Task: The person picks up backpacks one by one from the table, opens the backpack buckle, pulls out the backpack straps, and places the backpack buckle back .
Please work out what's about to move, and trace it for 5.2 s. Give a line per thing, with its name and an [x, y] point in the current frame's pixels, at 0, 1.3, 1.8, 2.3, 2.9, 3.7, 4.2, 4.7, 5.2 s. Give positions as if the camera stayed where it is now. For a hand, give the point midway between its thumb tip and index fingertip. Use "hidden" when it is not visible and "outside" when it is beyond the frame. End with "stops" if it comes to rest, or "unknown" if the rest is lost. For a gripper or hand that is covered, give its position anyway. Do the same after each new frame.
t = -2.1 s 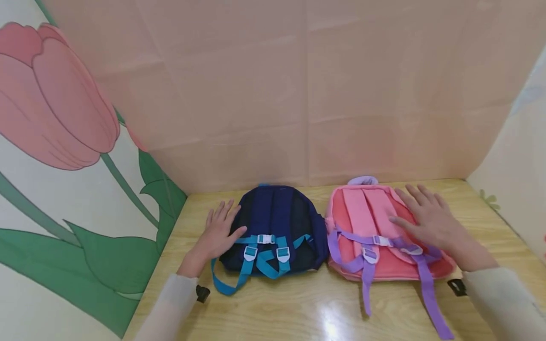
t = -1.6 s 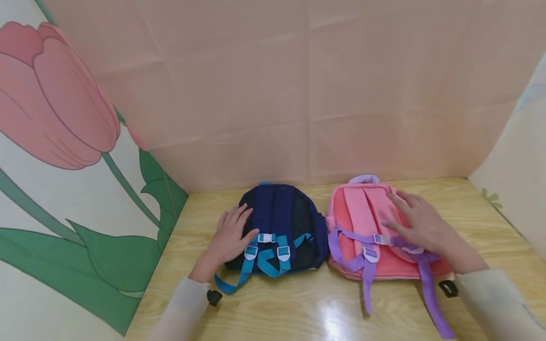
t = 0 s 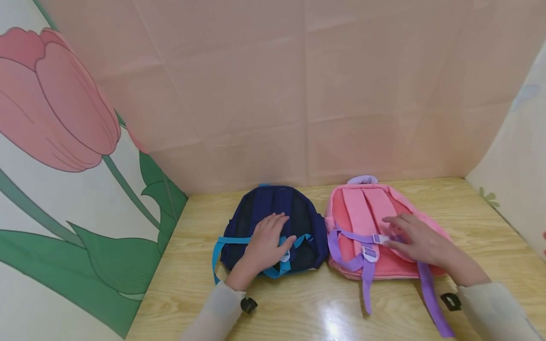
left hand: [301, 228] [353, 228] [366, 228] [380, 232] [390, 232] [395, 230] [393, 232] stops

